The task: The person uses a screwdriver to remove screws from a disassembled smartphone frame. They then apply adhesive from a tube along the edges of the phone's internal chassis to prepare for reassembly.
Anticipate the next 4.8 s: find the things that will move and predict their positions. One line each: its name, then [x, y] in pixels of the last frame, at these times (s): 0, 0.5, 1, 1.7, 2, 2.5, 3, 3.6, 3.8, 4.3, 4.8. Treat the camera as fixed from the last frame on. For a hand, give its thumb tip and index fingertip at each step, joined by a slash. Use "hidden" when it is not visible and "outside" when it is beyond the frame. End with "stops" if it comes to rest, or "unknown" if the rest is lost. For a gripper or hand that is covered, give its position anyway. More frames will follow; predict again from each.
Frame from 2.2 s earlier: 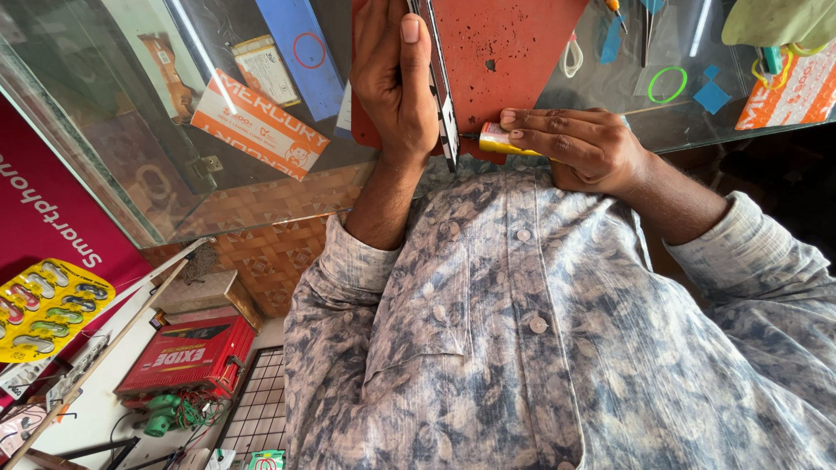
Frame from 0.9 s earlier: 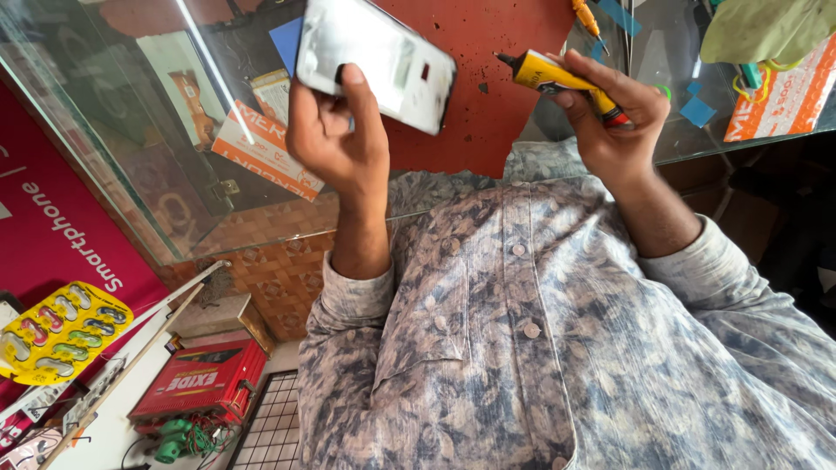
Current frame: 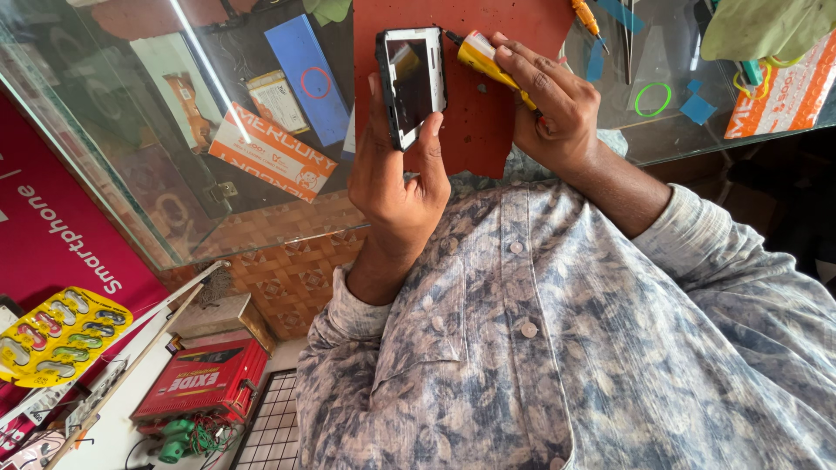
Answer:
yellow adhesive tube: [496, 68] [492, 68] [493, 69] [495, 83] [496, 88] [496, 96] [497, 105] [498, 112] [499, 116] [501, 123] [502, 127]
left hand: [435, 115]/[398, 92] [443, 118]/[403, 91] [448, 121]/[414, 93] [447, 122]/[419, 93] [448, 124]/[422, 95] [446, 125]/[420, 94] [445, 122]/[408, 89] [444, 120]/[403, 86] [442, 120]/[406, 88] [444, 119]/[400, 85] [443, 121]/[412, 89]
right hand: [526, 85]/[502, 50] [525, 89]/[498, 53] [529, 97]/[497, 57] [531, 102]/[498, 69] [530, 105]/[500, 75] [534, 116]/[499, 83] [537, 122]/[500, 91] [535, 124]/[499, 100] [534, 124]/[498, 103] [530, 126]/[499, 113] [527, 130]/[503, 116]

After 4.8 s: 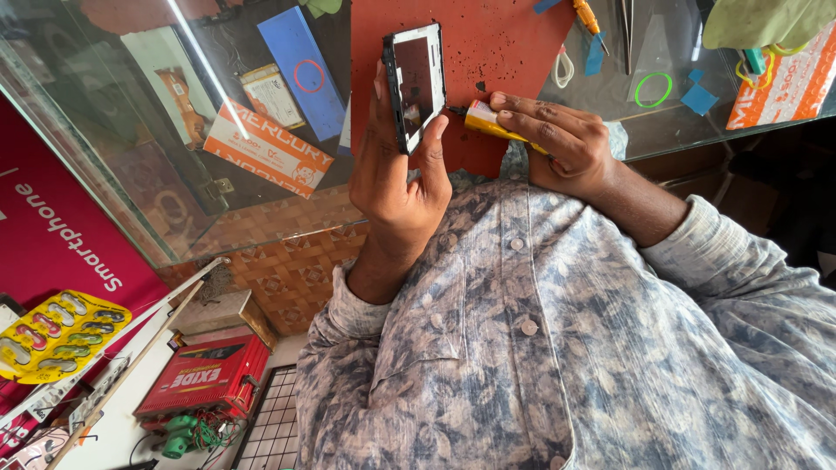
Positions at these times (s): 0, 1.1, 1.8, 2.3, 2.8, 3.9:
smartphone chassis frame: [415, 85] [396, 110] [417, 107] [410, 86] [401, 73] [405, 71]
yellow adhesive tube: [502, 125] [509, 134] [495, 78] [514, 46] [478, 36] [441, 32]
left hand: [441, 121]/[409, 90] [279, 161]/[332, 121] [351, 125]/[393, 111] [381, 102]/[393, 102] [395, 94]/[386, 64] [403, 88]/outside
right hand: [526, 128]/[502, 114] [514, 136]/[496, 119] [500, 83]/[485, 60] [518, 54]/[510, 16] [482, 43]/[481, 4] [472, 57]/[443, 16]

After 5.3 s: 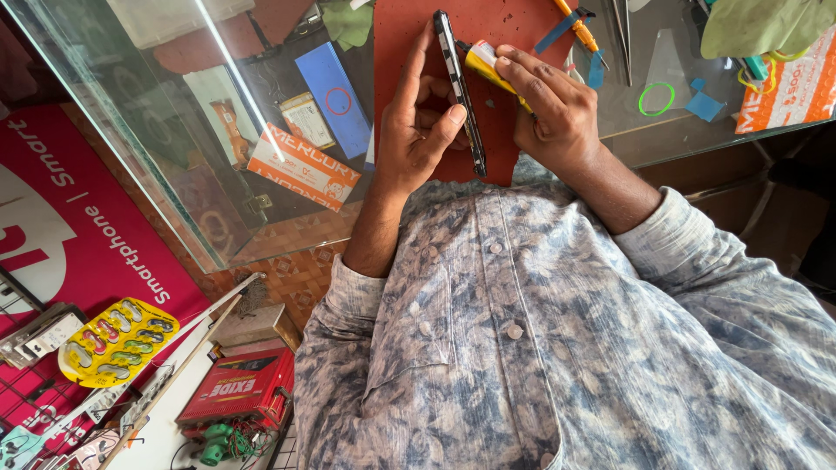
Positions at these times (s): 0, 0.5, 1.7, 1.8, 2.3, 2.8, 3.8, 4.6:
yellow adhesive tube: [498, 73] [503, 82] [511, 105] [512, 106] [517, 118] [519, 123] [525, 139] [529, 148]
right hand: [532, 91]/[504, 58] [534, 97]/[508, 69] [546, 118]/[516, 91] [542, 119]/[516, 94] [548, 128]/[520, 105] [548, 133]/[524, 114] [549, 147]/[526, 129] [556, 153]/[530, 141]

